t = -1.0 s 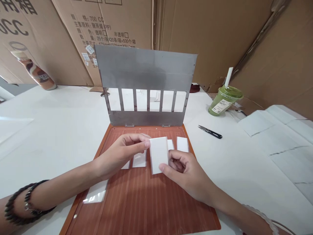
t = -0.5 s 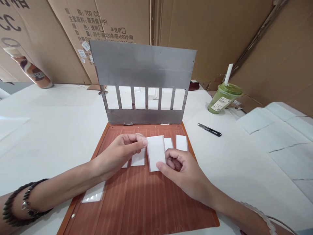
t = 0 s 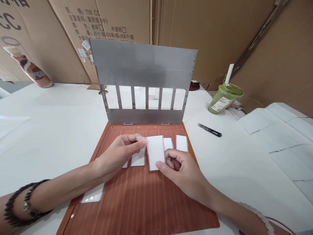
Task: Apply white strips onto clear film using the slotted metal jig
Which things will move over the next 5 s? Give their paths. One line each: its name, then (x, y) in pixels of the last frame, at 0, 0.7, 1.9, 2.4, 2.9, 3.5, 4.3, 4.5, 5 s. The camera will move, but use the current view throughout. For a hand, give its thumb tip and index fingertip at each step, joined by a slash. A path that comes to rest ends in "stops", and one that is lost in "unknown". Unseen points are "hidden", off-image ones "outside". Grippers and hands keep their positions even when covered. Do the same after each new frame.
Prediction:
black thread snips: (210, 130) (210, 130) (192, 133) (168, 162) (166, 160) (160, 163) (155, 169) (159, 164) (209, 134)
white strip on clear film: (156, 153) (156, 151) (149, 147) (144, 145) (147, 148) (148, 150) (149, 152) (148, 151) (140, 136)
left hand: (150, 139)/(145, 151) (155, 157)/(148, 154) (149, 143)/(148, 150) (149, 142)/(148, 141) (150, 147)/(144, 145) (152, 147)/(150, 148) (152, 150)/(156, 147) (153, 148)/(155, 146) (142, 130)/(138, 138)
right hand: (158, 164)/(176, 171) (158, 160)/(174, 168) (190, 130)/(190, 133) (169, 157)/(168, 164) (165, 157)/(165, 164) (160, 160)/(158, 166) (160, 164)/(157, 171) (162, 160)/(161, 167) (202, 137)/(210, 131)

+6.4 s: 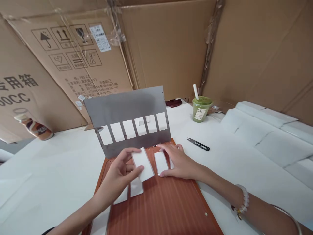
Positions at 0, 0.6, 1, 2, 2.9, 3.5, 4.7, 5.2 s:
white strip on clear film: (143, 164) (178, 140) (162, 164) (175, 160) hidden hidden hidden hidden
white strip on clear film: (136, 187) (136, 187) (136, 187) (136, 187) (144, 168) (164, 190) (178, 164) (174, 170)
white strip on clear film: (121, 195) (121, 195) (121, 195) (121, 195) (121, 195) hidden (123, 188) (132, 172)
left hand: (145, 163)/(140, 153) (171, 163)/(171, 153) (165, 167)/(160, 176) (139, 198)/(138, 167) (142, 163)/(132, 151) (150, 175)/(147, 182) (127, 199)/(127, 165) (132, 179)/(125, 158)
right hand: (160, 177)/(157, 147) (181, 135)/(182, 122) (171, 147)/(168, 138) (178, 153)/(182, 157) (170, 156)/(169, 151) (161, 184)/(169, 192) (181, 158)/(194, 169) (170, 161)/(187, 169)

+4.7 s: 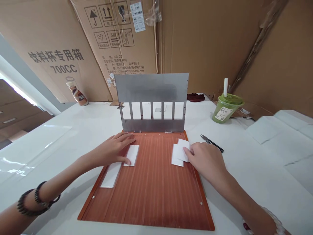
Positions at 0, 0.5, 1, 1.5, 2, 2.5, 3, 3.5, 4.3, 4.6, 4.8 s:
white strip on clear film: (132, 155) (142, 145) (143, 143) (165, 168) (182, 152) (182, 152) hidden hidden hidden hidden hidden
white strip on clear film: (111, 175) (111, 175) (111, 175) (111, 175) (110, 176) (135, 142) (139, 150) (145, 180) (147, 173) stops
left hand: (133, 163)/(137, 139) (140, 150)/(137, 132) (142, 147)/(134, 134) (151, 211)/(155, 169) (105, 193)/(119, 167) (139, 145)/(134, 131) (143, 154)/(134, 142) (150, 186)/(145, 166) (153, 178)/(144, 162) stops
right hand: (188, 148)/(199, 159) (177, 145)/(191, 158) (174, 146)/(188, 157) (166, 156)/(173, 165) (182, 139)/(183, 138) (181, 142)/(181, 141) (172, 146)/(171, 148) (153, 168)/(151, 170) (155, 161)/(161, 168) stops

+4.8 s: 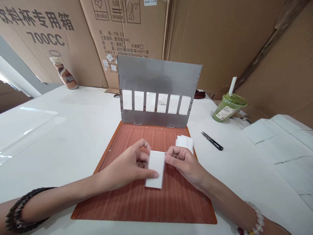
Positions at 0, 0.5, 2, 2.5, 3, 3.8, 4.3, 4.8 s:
stack of white strips on film: (184, 143) (184, 143) (184, 143) (184, 143) (185, 149) (179, 149) (183, 142) (172, 149)
right hand: (164, 157)/(168, 164) (163, 154)/(163, 159) unknown

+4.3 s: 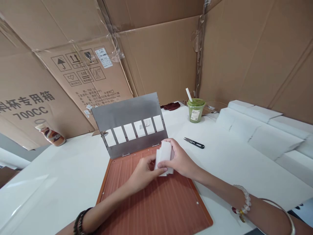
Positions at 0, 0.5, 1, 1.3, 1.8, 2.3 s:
stack of white strips on film: (164, 159) (158, 168) stops
left hand: (167, 168)/(166, 166) (153, 173)/(155, 168) (153, 171)/(153, 171) (156, 170)/(156, 170) (156, 170)/(156, 171) (156, 173)/(156, 174)
right hand: (158, 165)/(162, 144) (165, 172)/(162, 164) (164, 172)/(168, 170) (163, 168)/(168, 169) (161, 171)/(166, 171) (164, 171)/(167, 170)

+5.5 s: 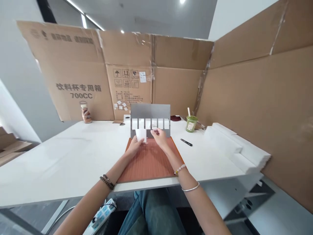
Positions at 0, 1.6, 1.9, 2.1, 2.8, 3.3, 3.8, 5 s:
left hand: (145, 137)/(146, 136) (148, 141)/(149, 142) (145, 139)/(146, 140) (144, 137)/(146, 137) (146, 138)/(148, 136) (147, 139)/(148, 136) (148, 136)/(149, 137) (156, 160)/(162, 139)

